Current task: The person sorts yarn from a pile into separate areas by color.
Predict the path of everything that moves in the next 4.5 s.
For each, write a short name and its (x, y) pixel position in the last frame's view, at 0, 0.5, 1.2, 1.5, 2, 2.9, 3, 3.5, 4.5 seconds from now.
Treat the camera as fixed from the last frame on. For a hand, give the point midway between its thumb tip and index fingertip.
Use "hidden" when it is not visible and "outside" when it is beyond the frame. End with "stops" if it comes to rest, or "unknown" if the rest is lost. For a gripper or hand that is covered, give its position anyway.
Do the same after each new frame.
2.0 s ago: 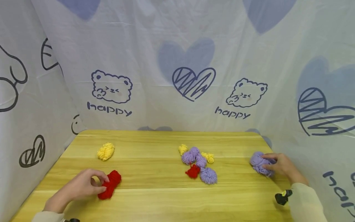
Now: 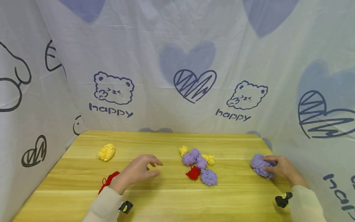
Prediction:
left hand: (161, 166) (168, 166) (175, 167) (176, 168) (179, 168) (188, 167) (188, 168) (192, 170) (193, 178)

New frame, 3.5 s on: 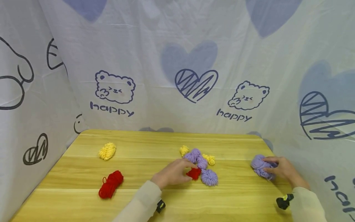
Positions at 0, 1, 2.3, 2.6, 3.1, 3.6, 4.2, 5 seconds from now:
small red yarn bundle: (194, 174) (194, 178) (184, 180) (180, 180) (174, 179) (168, 179) (159, 178) (148, 178)
left hand: (193, 170) (194, 178) (183, 179) (179, 179) (173, 177) (168, 177) (159, 175) (149, 177)

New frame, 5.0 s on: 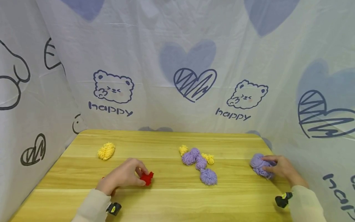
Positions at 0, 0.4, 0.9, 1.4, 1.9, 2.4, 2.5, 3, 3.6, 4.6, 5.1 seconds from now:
small red yarn bundle: (147, 178) (140, 179) (135, 180) (132, 181) (129, 183) (128, 184) stops
left hand: (148, 176) (142, 178) (138, 179) (134, 180) (131, 181) (130, 182) (130, 182) (129, 183) (134, 174) (160, 155) (170, 153)

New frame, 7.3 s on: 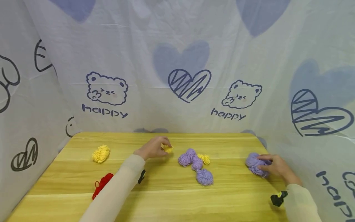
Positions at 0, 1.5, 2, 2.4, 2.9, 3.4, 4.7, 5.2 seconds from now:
small yellow yarn bundle: (168, 149) (131, 145) (122, 148) (118, 151) (116, 153) (114, 153) stops
left hand: (169, 149) (134, 145) (125, 148) (122, 151) (120, 152) stops

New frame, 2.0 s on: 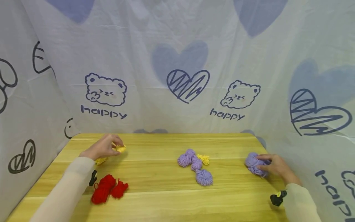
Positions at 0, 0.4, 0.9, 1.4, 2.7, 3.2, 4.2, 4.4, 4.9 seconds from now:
small yellow yarn bundle: (121, 149) (117, 152) (115, 154) stops
left hand: (124, 149) (121, 152) (119, 153) (118, 153) stops
right hand: (251, 160) (251, 160) (251, 160) (251, 160) (251, 160) (251, 160) (247, 156) (242, 153) (222, 150)

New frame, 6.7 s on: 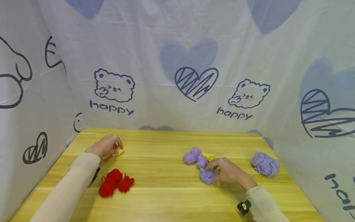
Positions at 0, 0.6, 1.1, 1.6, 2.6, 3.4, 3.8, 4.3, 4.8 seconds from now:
round purple yarn ball: (208, 176) (208, 176) (208, 178) (208, 178) (210, 179) (210, 179) (214, 177) (224, 173) (236, 169)
right hand: (205, 172) (204, 174) (203, 175) (203, 174) (206, 174) (207, 175) (210, 172) (219, 169) (230, 165)

